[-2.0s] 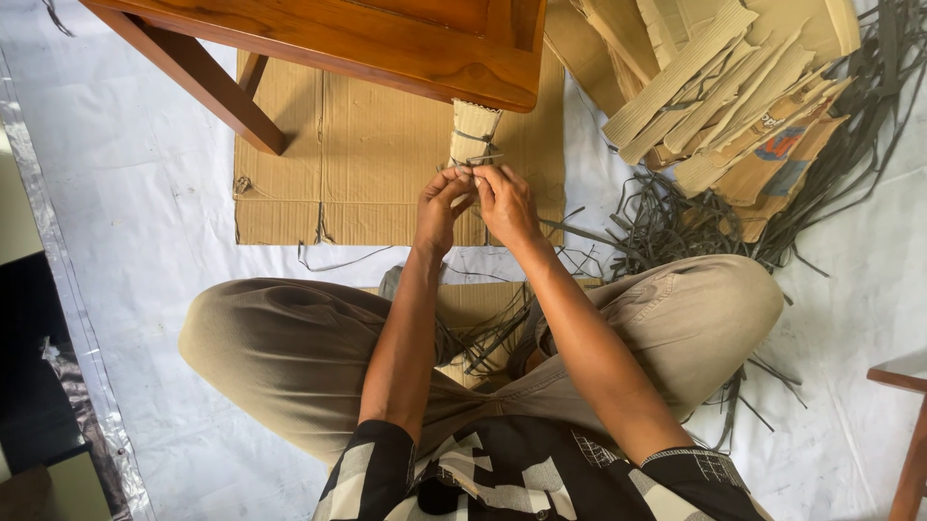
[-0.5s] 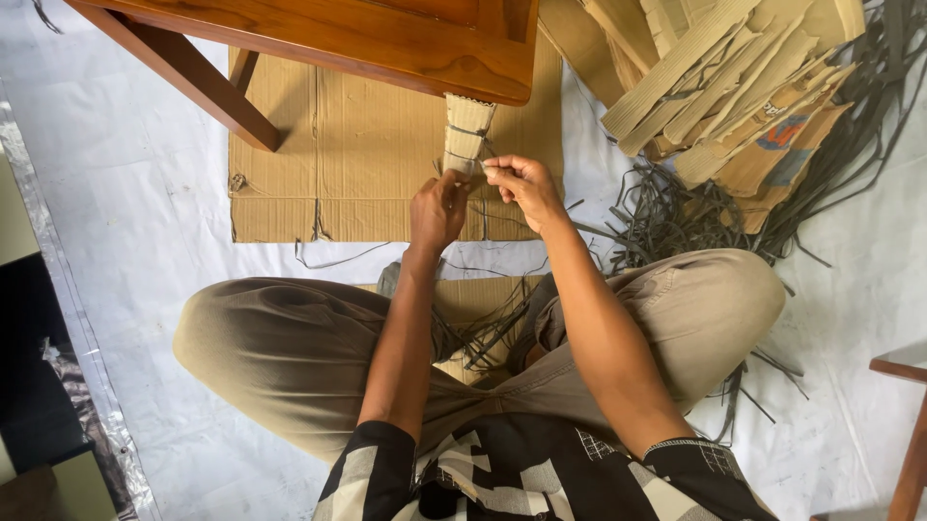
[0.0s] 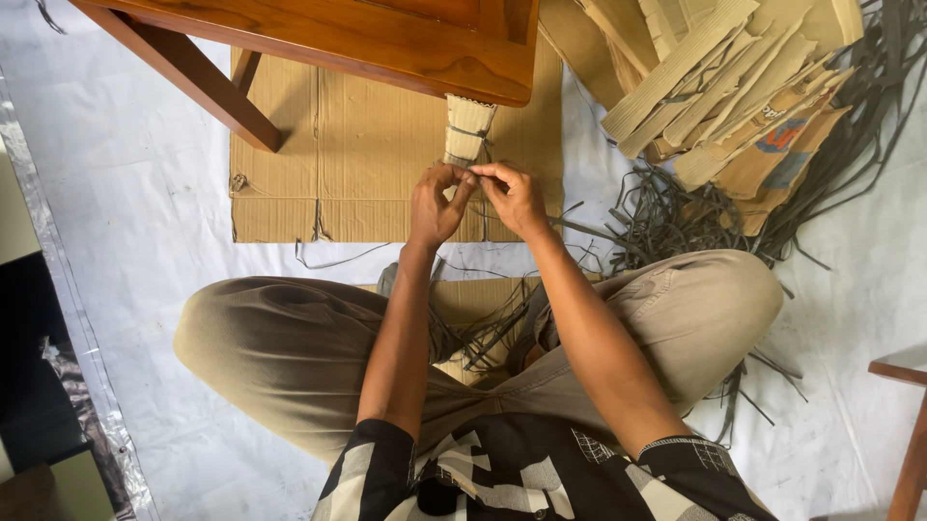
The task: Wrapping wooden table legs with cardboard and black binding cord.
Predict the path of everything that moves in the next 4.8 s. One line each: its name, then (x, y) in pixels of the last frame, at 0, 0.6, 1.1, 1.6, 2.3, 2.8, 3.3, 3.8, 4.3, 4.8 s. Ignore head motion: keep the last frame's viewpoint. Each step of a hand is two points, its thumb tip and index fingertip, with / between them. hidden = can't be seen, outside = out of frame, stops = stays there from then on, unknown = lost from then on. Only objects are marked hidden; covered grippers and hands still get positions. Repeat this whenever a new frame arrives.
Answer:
left hand: (474, 179)/(471, 184) (473, 167)/(472, 175) (469, 163)/(469, 176) (463, 165)/(464, 171) (467, 172)/(463, 170) (462, 157)/(460, 161) (467, 161)/(466, 158) (518, 207)/(514, 208) (539, 250)/(542, 246) (533, 238)/(534, 235)
right hand: (481, 180)/(472, 170) (479, 179)/(475, 178) (479, 176)/(479, 172) (475, 177)/(469, 171) (472, 181)/(471, 170) (473, 181)/(474, 183) (465, 189)/(468, 193) (516, 207)/(514, 202) (616, 227)/(627, 217) (615, 219)/(619, 207)

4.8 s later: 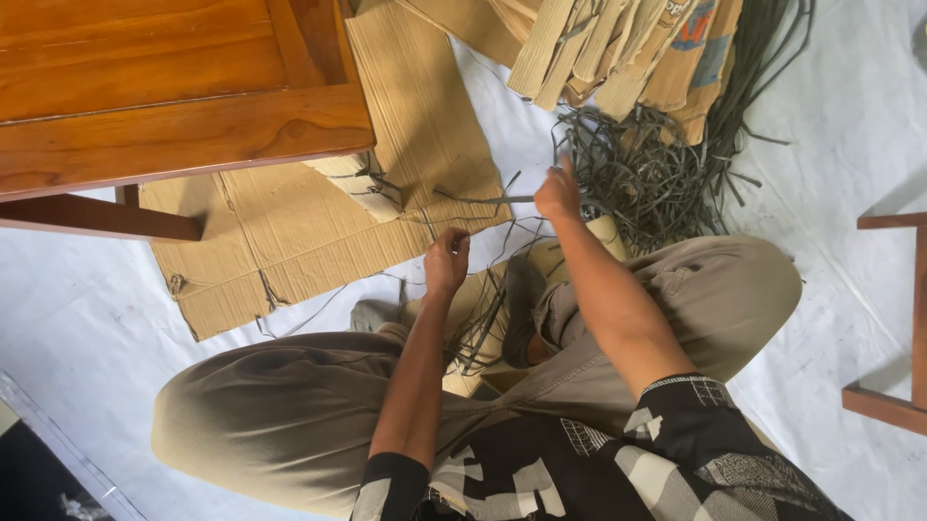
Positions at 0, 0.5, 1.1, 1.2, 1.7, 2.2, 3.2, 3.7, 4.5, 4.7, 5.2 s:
short black binding cord: (555, 156) (436, 199) (423, 157) (388, 134) (358, 178) (381, 245) (360, 223) stops
left hand: (466, 241)/(467, 237) (440, 221)/(435, 214) (334, 226)/(335, 227) (311, 213)/(305, 205) (317, 193)/(321, 187) (351, 223)/(353, 224) (380, 221)/(383, 225) (383, 238)/(377, 231) (359, 221)/(366, 225) (363, 222)/(367, 222) (370, 232)/(367, 233)
right hand: (548, 187)/(550, 172) (463, 218)/(445, 203) (421, 163)/(427, 159) (387, 152)/(392, 145) (368, 182)/(353, 171) (389, 212)/(386, 207) (365, 230)/(364, 223) (367, 226)/(363, 224) (375, 225)/(371, 222) stops

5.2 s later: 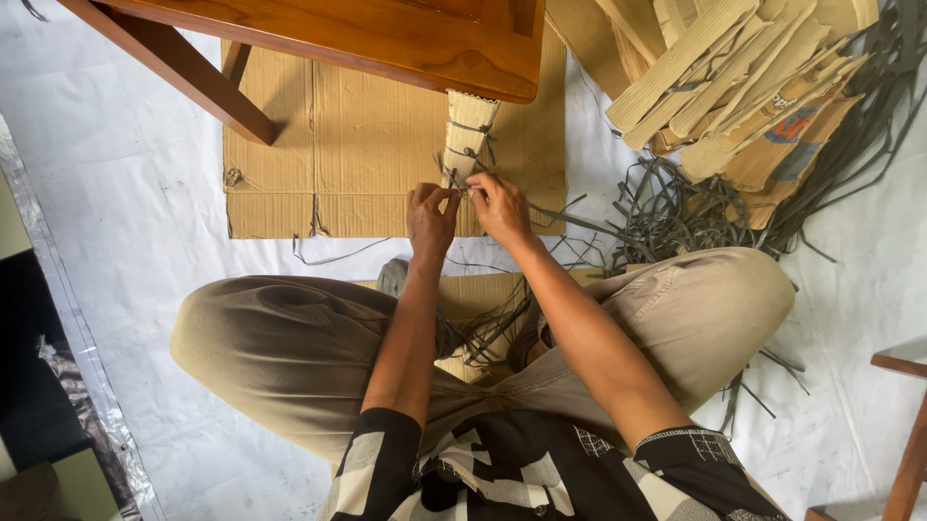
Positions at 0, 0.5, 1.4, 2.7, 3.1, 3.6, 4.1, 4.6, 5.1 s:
left hand: (459, 195)/(455, 195) (451, 192)/(448, 198) (460, 200)/(467, 194) (462, 177)/(463, 184) (460, 181)/(459, 186) (467, 180)/(461, 177) (462, 171)/(460, 172) (469, 172)/(468, 170) (506, 210)/(507, 209)
right hand: (473, 189)/(467, 183) (483, 169)/(490, 170) (469, 185)/(468, 173) (474, 184)/(475, 177) (474, 188)/(468, 180) (469, 191)/(466, 181) (472, 192)/(473, 192) (471, 202)/(469, 197) (519, 215)/(512, 208)

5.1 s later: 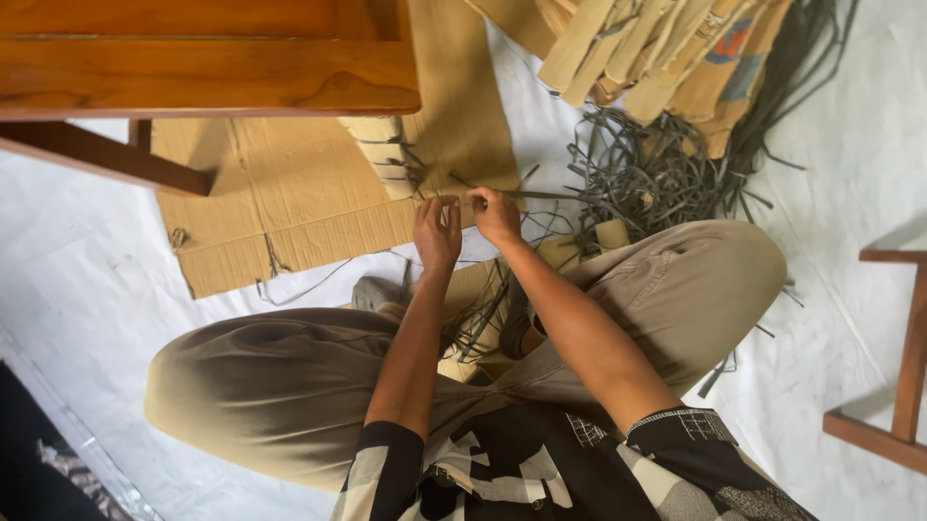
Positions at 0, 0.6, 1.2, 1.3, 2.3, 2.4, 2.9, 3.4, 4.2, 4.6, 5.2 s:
short black binding cord: hidden (603, 198) (502, 171) (474, 180) (412, 161) (402, 165) (372, 170) (402, 196) (415, 197) stops
left hand: (455, 203)/(455, 202) (502, 241)/(501, 240) (496, 211)/(496, 206) (488, 200)/(486, 195) (358, 174)/(358, 149) (359, 172)/(366, 149) (358, 162)/(362, 164) (384, 208)/(386, 204) (419, 205)/(417, 206) (425, 207)/(422, 206) (421, 212)/(419, 208)
right hand: (475, 202)/(467, 196) (598, 204)/(608, 194) (523, 210)/(514, 196) (501, 220)/(494, 216) (422, 164)/(420, 153) (412, 153)/(410, 144) (417, 163)/(409, 153) (421, 211)/(419, 209) (426, 237)/(419, 236) (422, 195)/(416, 189) (429, 198)/(416, 195)

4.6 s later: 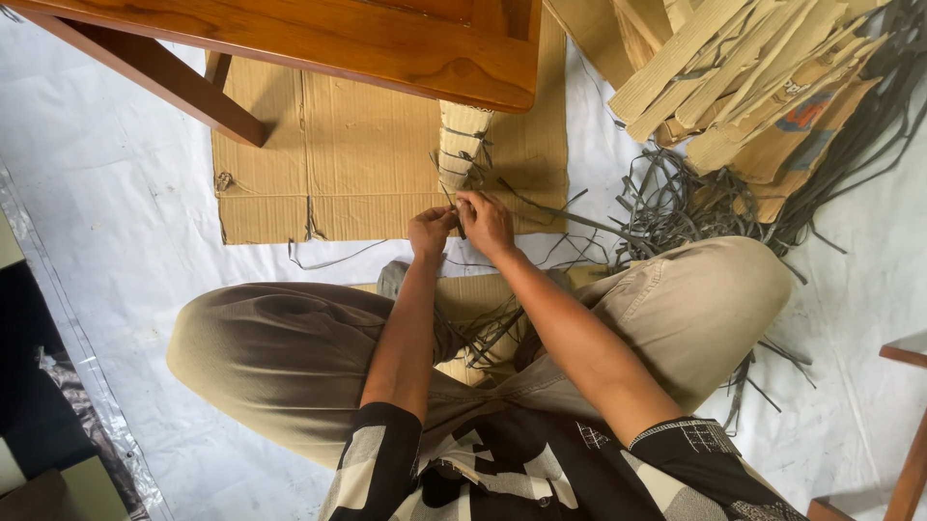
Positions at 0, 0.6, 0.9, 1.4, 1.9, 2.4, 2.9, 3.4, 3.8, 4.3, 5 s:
left hand: (456, 214)/(453, 212) (452, 218)/(451, 213) (453, 202)/(449, 206) (441, 193)/(453, 195) (452, 205)/(453, 192) (450, 210)/(447, 213) (452, 213)/(448, 225) (439, 203)/(436, 213) (447, 214)/(444, 220) (447, 214)/(451, 203) (455, 200)/(452, 209)
right hand: (461, 202)/(456, 195) (465, 206)/(454, 200) (463, 206)/(458, 203) (460, 203)/(463, 199) (463, 207)/(455, 201) (471, 201)/(474, 198) (474, 192)/(482, 192) (477, 192)/(485, 189) (465, 198)/(469, 195) (464, 206)/(463, 196) (461, 207)/(456, 200)

